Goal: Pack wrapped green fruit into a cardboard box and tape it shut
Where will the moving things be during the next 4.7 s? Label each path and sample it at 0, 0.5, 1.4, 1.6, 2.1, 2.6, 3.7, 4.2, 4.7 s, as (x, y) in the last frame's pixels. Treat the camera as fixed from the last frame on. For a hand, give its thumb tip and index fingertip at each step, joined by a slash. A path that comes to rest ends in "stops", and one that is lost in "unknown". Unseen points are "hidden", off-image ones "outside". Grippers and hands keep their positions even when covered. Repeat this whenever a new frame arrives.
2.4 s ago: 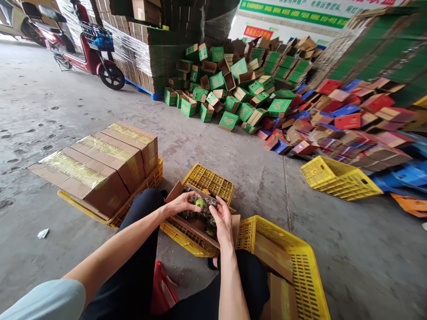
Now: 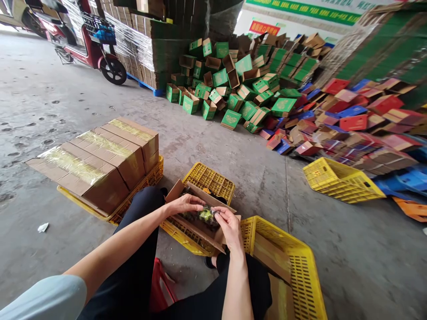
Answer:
green fruit in clear plastic wrap: (207, 216) (209, 212) (205, 206) (206, 208) (202, 209) (209, 206) (205, 207) (205, 206) (206, 203)
left hand: (204, 209)/(207, 204) (202, 202)/(197, 202) (202, 206)/(204, 202) (202, 205)/(204, 200) (200, 200)/(201, 201) (202, 203)/(204, 202) (201, 201)/(205, 195) (200, 196)/(204, 195) (199, 192)/(202, 193)
right hand: (215, 212)/(214, 208) (221, 209)/(221, 204) (213, 208)/(215, 200) (213, 208)/(212, 205) (208, 209)/(209, 200) (214, 207)/(212, 206) (215, 206)/(212, 205) (217, 206)/(214, 203) (218, 205)/(215, 201)

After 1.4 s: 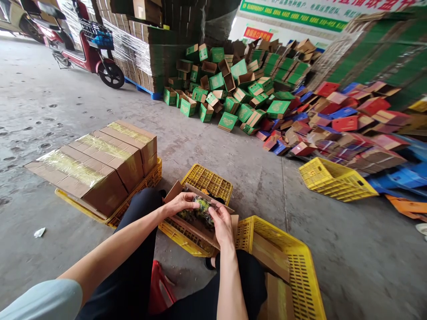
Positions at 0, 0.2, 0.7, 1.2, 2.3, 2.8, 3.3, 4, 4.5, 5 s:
left hand: (200, 206)/(202, 202) (200, 205)/(203, 200) (199, 200)/(199, 201) (200, 203)/(202, 202) (199, 200)/(203, 195) (198, 196)/(202, 196) (197, 192)/(200, 193) (199, 197)/(200, 202) (198, 194)/(201, 192) (201, 203)/(202, 201)

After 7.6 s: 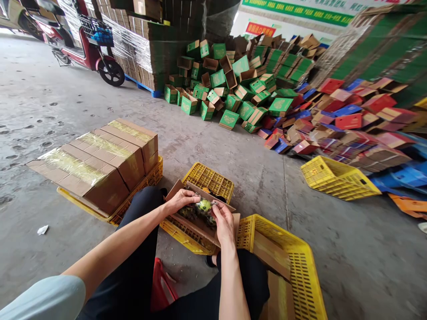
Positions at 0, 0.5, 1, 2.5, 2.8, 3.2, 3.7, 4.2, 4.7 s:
green fruit in clear plastic wrap: (205, 206) (206, 208) (203, 215) hidden hidden hidden hidden hidden hidden
left hand: (201, 199)/(199, 203) (200, 194)/(203, 201) (197, 214)/(200, 209) (203, 205)/(198, 204) (204, 209)/(207, 203) (204, 202)/(205, 204) (200, 191)/(204, 197) (200, 203)/(201, 198) (202, 200)/(204, 198)
right hand: (214, 205)/(214, 201) (214, 206)/(213, 205) (218, 214)/(212, 209) (213, 209)/(211, 204) (213, 209)/(210, 206) (213, 207)/(210, 204) (216, 206)/(214, 203) (214, 211)/(211, 204) (212, 211)/(214, 201)

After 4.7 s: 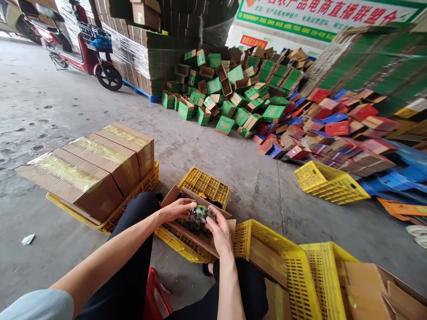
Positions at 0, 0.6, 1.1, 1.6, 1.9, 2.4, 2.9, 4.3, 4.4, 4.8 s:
left hand: (197, 206)/(200, 203) (198, 210)/(202, 205) (198, 203)/(199, 205) (196, 203)/(200, 209) (197, 213)/(200, 208) (198, 214)/(200, 208) (191, 205)/(187, 207) (200, 213)/(204, 209) (200, 212)/(204, 208) (198, 205)/(200, 209)
right hand: (207, 216)/(209, 206) (210, 213)/(208, 209) (212, 212)/(211, 207) (211, 213)/(208, 207) (215, 210)/(207, 207) (207, 217)/(210, 205) (218, 216)/(215, 214) (214, 211)/(212, 212) (216, 212)/(214, 212) (214, 212)/(212, 209)

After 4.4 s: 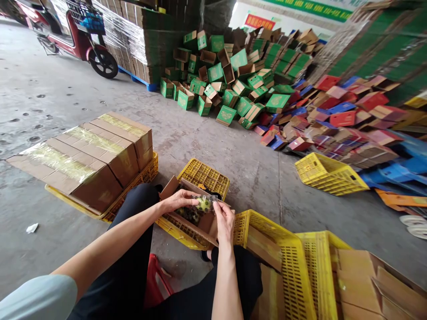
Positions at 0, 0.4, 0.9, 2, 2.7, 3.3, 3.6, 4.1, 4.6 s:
left hand: (199, 202)/(203, 199) (197, 196)/(199, 199) (197, 198)/(193, 199) (197, 199)/(192, 199) (198, 201)/(201, 200) (198, 204)/(200, 196) (198, 200)/(195, 199) (195, 191)/(197, 192) (196, 199)/(195, 196)
right hand: (216, 202)/(213, 203) (214, 203)/(212, 199) (214, 203)/(213, 200) (214, 203)/(213, 201) (212, 203)/(212, 200) (212, 203)/(210, 200) (212, 203)/(210, 202) (214, 205)/(213, 205) (214, 204)/(215, 194)

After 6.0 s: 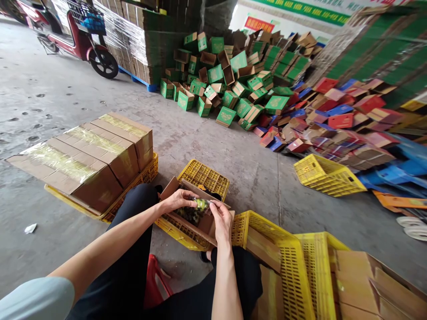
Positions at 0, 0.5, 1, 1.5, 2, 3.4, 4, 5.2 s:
left hand: (198, 205)/(200, 199) (198, 203)/(195, 200) (198, 200)/(192, 200) (199, 202)/(200, 199) (196, 192)/(199, 193) (196, 194)/(192, 199) stops
right hand: (212, 203)/(210, 200) (212, 203)/(211, 201) (212, 203)/(212, 202) (212, 202)/(213, 200) (206, 203)/(205, 196) (212, 201)/(206, 205) (215, 203)/(211, 204) (203, 207)/(199, 203)

